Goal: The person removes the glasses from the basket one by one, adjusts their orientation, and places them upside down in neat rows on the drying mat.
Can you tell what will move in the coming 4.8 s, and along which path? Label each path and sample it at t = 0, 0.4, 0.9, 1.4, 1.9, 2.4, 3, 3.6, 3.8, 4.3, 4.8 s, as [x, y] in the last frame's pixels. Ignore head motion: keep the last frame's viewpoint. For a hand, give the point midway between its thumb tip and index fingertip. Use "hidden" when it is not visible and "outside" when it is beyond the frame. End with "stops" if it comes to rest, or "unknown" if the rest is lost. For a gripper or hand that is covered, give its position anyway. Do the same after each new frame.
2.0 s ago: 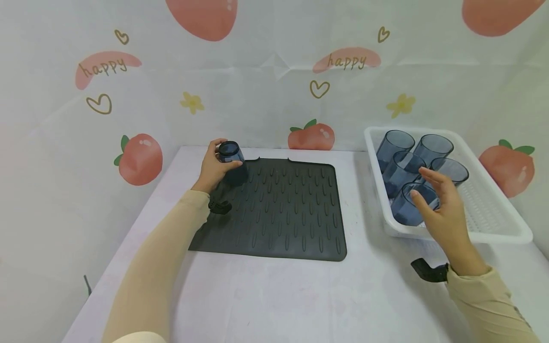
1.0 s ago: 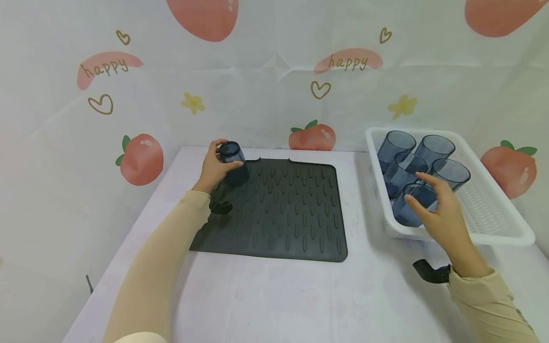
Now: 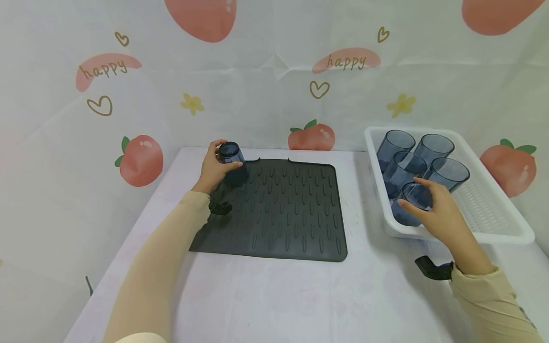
blue translucent glass: [412, 204] [412, 204] [413, 204] [415, 205] [417, 204] [419, 204] [423, 201] [430, 193] [433, 189] [432, 185] [425, 183]
left hand: [229, 151] [229, 152] [229, 151] [229, 151] [229, 152] [228, 151] [223, 146] [211, 137] [213, 137] [227, 145] [244, 158]
right hand: [407, 189] [407, 191] [406, 193] [410, 195] [414, 193] [419, 190] [425, 186] [438, 180] [441, 178] stops

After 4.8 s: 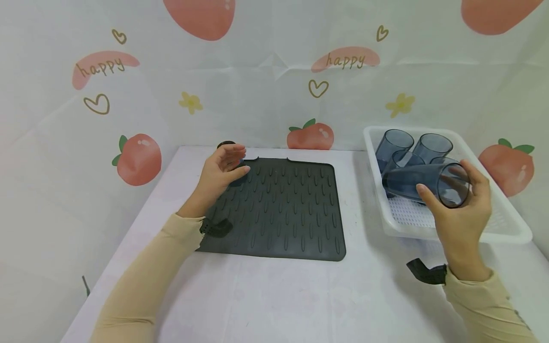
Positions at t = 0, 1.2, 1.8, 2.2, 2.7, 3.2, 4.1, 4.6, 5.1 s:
blue translucent glass: [424, 182] [385, 192] [369, 199] [357, 203] [348, 205] [343, 208] [335, 209] [333, 210] [326, 210]
left hand: [242, 157] [266, 177] [282, 190] [294, 196] [304, 203] [310, 209] [317, 214] [315, 216] [307, 209]
right hand: [439, 174] [402, 186] [383, 192] [371, 195] [362, 200] [357, 202] [348, 203] [346, 205] [346, 213]

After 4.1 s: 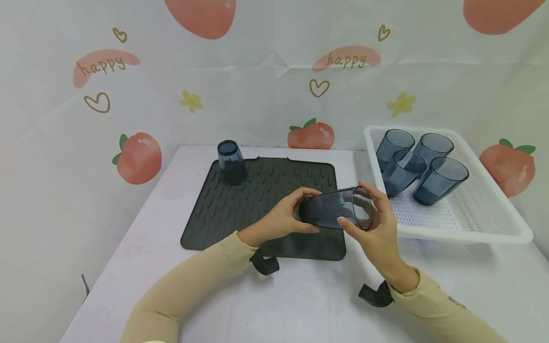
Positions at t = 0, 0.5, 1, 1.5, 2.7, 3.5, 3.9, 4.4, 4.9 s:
blue translucent glass: [336, 209] [333, 209] [327, 209] [327, 211] [325, 211] [315, 209] [310, 206] [302, 201] [293, 193]
left hand: [318, 214] [316, 215] [307, 209] [303, 204] [309, 200] [304, 194] [300, 194] [294, 189] [285, 179]
right hand: [349, 202] [347, 205] [346, 213] [340, 216] [332, 221] [332, 226] [334, 234] [333, 240] [331, 241]

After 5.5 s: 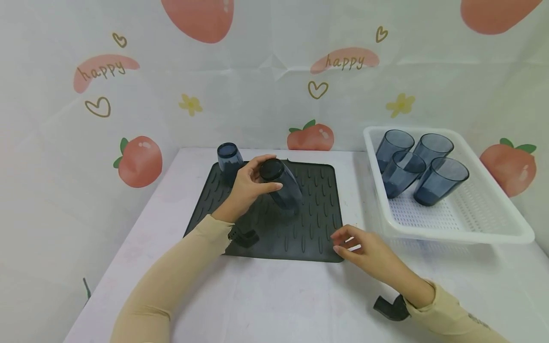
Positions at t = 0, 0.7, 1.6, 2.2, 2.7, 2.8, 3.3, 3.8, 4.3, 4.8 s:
blue translucent glass: [281, 184] [275, 169] [273, 160] [274, 164] stops
left hand: [275, 171] [270, 157] [270, 145] [272, 150] [274, 151] stops

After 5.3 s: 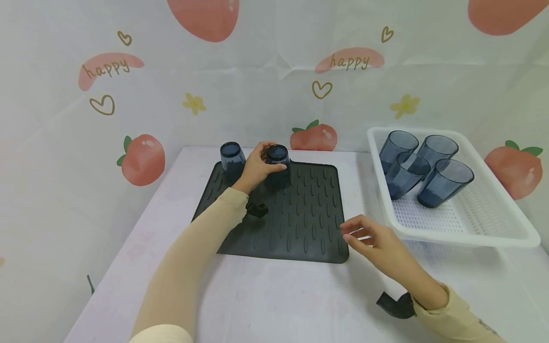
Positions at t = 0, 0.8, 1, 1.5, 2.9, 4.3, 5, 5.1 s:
right hand: [341, 234] [369, 195] [388, 178] [420, 151] [466, 126] [438, 159] stops

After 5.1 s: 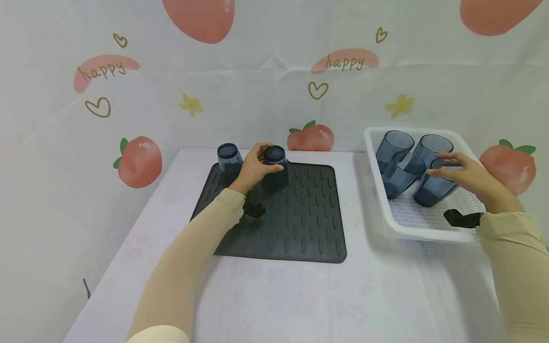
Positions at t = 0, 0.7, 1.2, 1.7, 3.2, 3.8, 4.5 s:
blue translucent glass: [438, 183] [437, 183] [437, 183] [437, 187] [453, 181] [451, 175] [430, 173]
right hand: [435, 162] [432, 165] [432, 169] [432, 174] [460, 159] [461, 155] [443, 156]

